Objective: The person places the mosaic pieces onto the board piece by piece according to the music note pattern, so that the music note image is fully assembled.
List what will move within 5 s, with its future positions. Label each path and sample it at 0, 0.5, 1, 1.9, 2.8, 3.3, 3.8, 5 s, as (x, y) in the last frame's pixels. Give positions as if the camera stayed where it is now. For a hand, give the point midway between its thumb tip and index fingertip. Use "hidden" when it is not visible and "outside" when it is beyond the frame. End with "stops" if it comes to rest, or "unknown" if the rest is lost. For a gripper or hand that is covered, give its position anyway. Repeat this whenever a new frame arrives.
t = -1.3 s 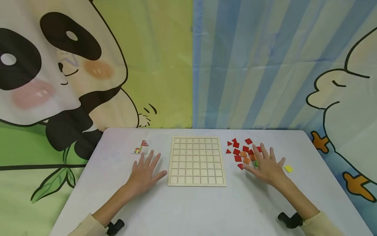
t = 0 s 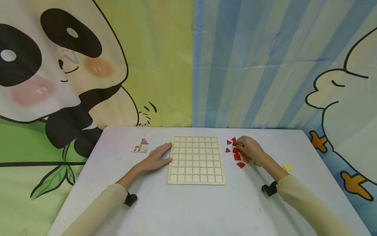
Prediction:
red square tile: (235, 144) (235, 143) (227, 137) (196, 140) stops
red square tile: (248, 140) (248, 140) (248, 140) (248, 140) (248, 140) (248, 140) (248, 140) (236, 137)
right hand: (235, 147) (234, 147) (226, 141) (194, 141) (194, 142) (215, 141) (245, 139) (233, 139)

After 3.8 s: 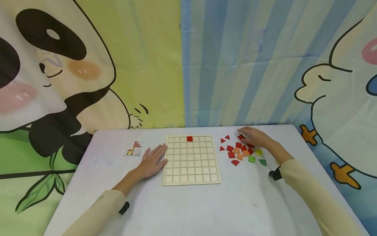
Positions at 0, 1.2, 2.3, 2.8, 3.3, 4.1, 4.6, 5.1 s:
red square tile: (241, 137) (230, 135) (189, 145) stops
right hand: (238, 137) (226, 137) (187, 148) stops

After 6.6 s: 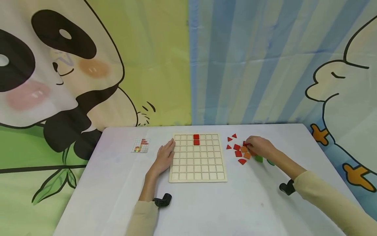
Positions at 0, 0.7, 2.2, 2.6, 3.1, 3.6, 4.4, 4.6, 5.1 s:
red square tile: (245, 144) (246, 143) (196, 149) stops
right hand: (245, 147) (245, 148) (195, 151) (195, 149) (194, 151) (196, 152) (219, 163) (233, 159) (245, 161)

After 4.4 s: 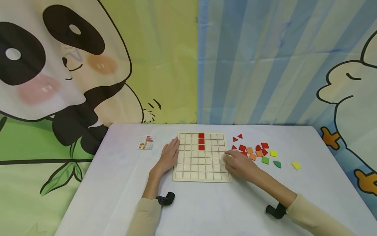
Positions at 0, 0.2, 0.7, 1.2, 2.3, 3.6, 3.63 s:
orange square tile: (253, 157) (252, 157) (252, 157) (251, 156) (206, 154) (200, 153) (200, 153)
right hand: (224, 164) (238, 160) (250, 163) (252, 162) (204, 157) (199, 155) (199, 155)

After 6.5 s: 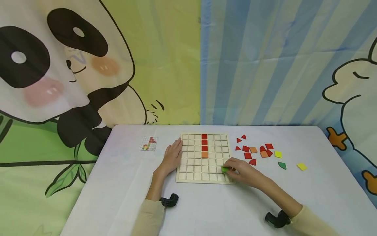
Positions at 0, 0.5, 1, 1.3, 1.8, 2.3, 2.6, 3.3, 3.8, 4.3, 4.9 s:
light green square tile: (225, 170) (205, 166) (205, 165) (204, 164) (204, 161) stops
orange square tile: (264, 155) (264, 155) (264, 155) (264, 155) (264, 155) (264, 155) (264, 155) (262, 155) (260, 156) (256, 160) (208, 171)
right hand: (224, 172) (204, 168) (204, 167) (204, 167) (203, 164) (204, 166) (218, 164) (261, 161) (260, 161) (252, 163) (205, 174)

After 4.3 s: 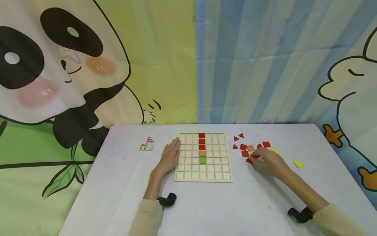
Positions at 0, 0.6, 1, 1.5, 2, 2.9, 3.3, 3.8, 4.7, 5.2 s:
orange square tile: (253, 158) (205, 170) (202, 168) stops
red quarter-circle tile: (249, 161) (249, 161) (249, 161) (249, 161) (249, 161) (249, 161) (249, 161) (250, 161) (249, 160) (222, 167)
right hand: (249, 161) (203, 173) (200, 172) (201, 171) (202, 172) (230, 177) (243, 167) (247, 165) (245, 164) (219, 169)

